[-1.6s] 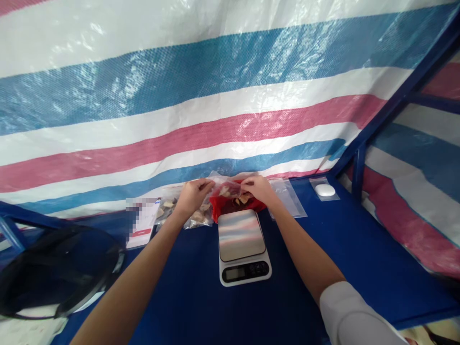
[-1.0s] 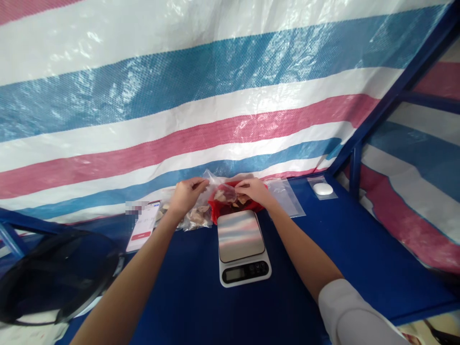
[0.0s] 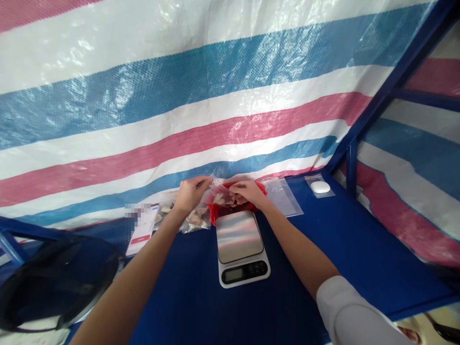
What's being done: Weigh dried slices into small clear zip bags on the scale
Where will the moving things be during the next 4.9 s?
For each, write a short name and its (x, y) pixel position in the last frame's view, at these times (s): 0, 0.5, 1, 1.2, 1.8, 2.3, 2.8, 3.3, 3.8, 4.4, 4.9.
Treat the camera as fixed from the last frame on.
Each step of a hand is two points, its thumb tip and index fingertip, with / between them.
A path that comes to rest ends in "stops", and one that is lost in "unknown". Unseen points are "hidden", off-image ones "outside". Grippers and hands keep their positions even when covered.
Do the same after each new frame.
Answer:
small clear zip bag: (219, 193) (219, 193) (219, 193) (218, 191) (219, 190) (216, 188) (225, 197) (236, 216) (238, 228) (262, 224) (280, 211)
left hand: (212, 179)/(212, 184) (210, 181)/(210, 185) (207, 186)/(206, 189) (205, 183)/(205, 188) (204, 181)/(205, 186) (200, 181)/(200, 185) (206, 189)/(207, 190) (221, 209)/(223, 212) (236, 219)/(233, 213) (263, 216)/(262, 217) (269, 212)/(267, 207)
right hand: (230, 189)/(229, 191) (229, 194)/(230, 196) (232, 193)/(233, 197) (230, 192)/(231, 194) (232, 190)/(233, 194) (233, 188)/(232, 190) (240, 190)/(239, 187) (255, 209)/(254, 204) (257, 218)/(255, 210) (279, 209)/(275, 202) (291, 192)/(288, 189)

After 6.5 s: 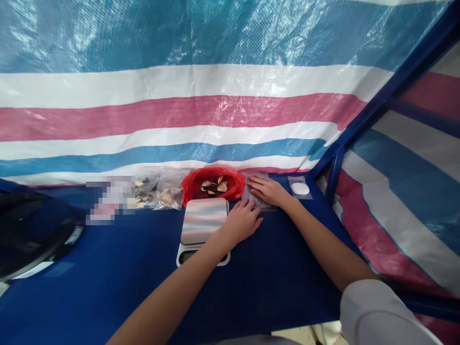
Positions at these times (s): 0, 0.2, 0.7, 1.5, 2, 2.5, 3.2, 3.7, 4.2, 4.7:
left hand: (263, 219)/(261, 210) (263, 220)/(260, 211) (258, 216)/(256, 208) (176, 231)/(180, 216) (180, 232)/(181, 214) (179, 231)/(181, 215) (174, 209)/(182, 192) (175, 202)/(185, 193) (172, 200)/(180, 190) (165, 198)/(174, 191)
right hand: (252, 190)/(247, 184) (252, 190)/(247, 184) (258, 191)/(252, 185) (241, 224)/(241, 212) (241, 227)/(241, 212) (240, 227)/(240, 212) (241, 220)/(241, 208) stops

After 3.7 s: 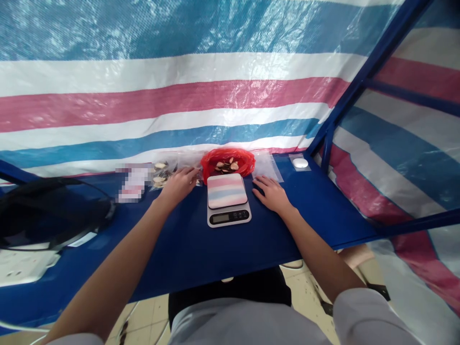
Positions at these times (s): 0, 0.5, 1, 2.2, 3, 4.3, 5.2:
small clear zip bag: (189, 164) (189, 164) (188, 165) (220, 187) (216, 182) stops
left hand: (196, 178)/(202, 171) (192, 176)/(197, 169) (188, 173)/(193, 168) (208, 190)/(206, 180) (222, 170)/(221, 176) (225, 167)/(221, 175) (220, 166)/(217, 175)
right hand: (254, 189)/(252, 182) (254, 190)/(251, 182) (254, 189)/(252, 182) (235, 175)/(235, 173) (219, 169)/(218, 167) (225, 175)/(224, 177) (225, 172)/(223, 175)

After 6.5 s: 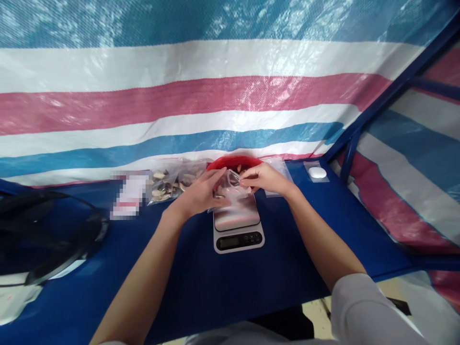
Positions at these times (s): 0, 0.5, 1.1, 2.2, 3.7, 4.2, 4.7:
small clear zip bag: (229, 190) (230, 192) (225, 186) (221, 161) (225, 158) (227, 154) (221, 154)
left hand: (230, 203)/(228, 169) (231, 202)/(233, 172) (219, 192)/(217, 182) (210, 160)/(209, 153) (214, 148)/(214, 152) (217, 147)/(217, 152) (207, 144)/(208, 148)
right hand: (240, 184)/(239, 186) (231, 189)/(239, 195) (239, 177)/(236, 175) (242, 153)/(237, 158) (243, 163)/(240, 168) (244, 160)/(242, 165) (239, 160)/(235, 164)

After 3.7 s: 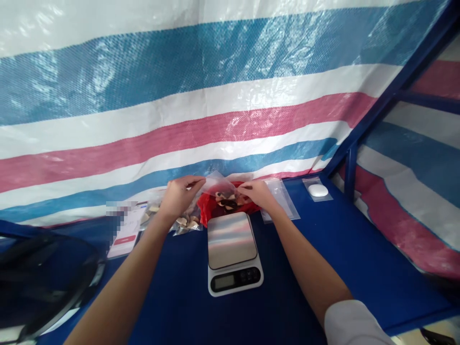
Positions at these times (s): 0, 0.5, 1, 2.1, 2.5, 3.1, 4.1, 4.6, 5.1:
small clear zip bag: (219, 187) (221, 183) (214, 184) (210, 185) (209, 187) (217, 198) (231, 237) (253, 225) (276, 206)
left hand: (205, 181)/(207, 183) (208, 180)/(210, 183) (198, 178)/(201, 180) (193, 180)/(194, 182) (192, 185)/(193, 185) (200, 197)/(202, 196) (235, 221)/(236, 219) (249, 217)/(248, 212) (263, 210)/(263, 205)
right hand: (238, 190)/(236, 195) (240, 186)/(238, 191) (234, 187)/(231, 190) (231, 188)/(229, 191) (231, 187)/(230, 190) (238, 192)/(238, 185) (248, 216)/(247, 213) (271, 207)/(268, 200) (285, 188)/(284, 185)

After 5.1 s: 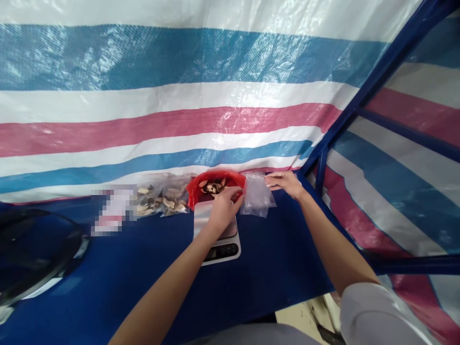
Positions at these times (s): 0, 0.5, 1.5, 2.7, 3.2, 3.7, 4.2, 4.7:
left hand: (244, 196)/(245, 192) (261, 212)/(261, 208) (263, 216)/(259, 209) (187, 224)/(190, 214) (189, 231)/(191, 217) (189, 232)/(190, 218) (156, 209)/(163, 197) (156, 208)/(161, 194)
right hand: (265, 179)/(265, 177) (258, 175)/(258, 175) (252, 189)/(247, 184) (244, 221)/(241, 211) (243, 223)/(239, 213) (243, 223)/(239, 213) (246, 213)/(241, 207) (244, 215)/(240, 209)

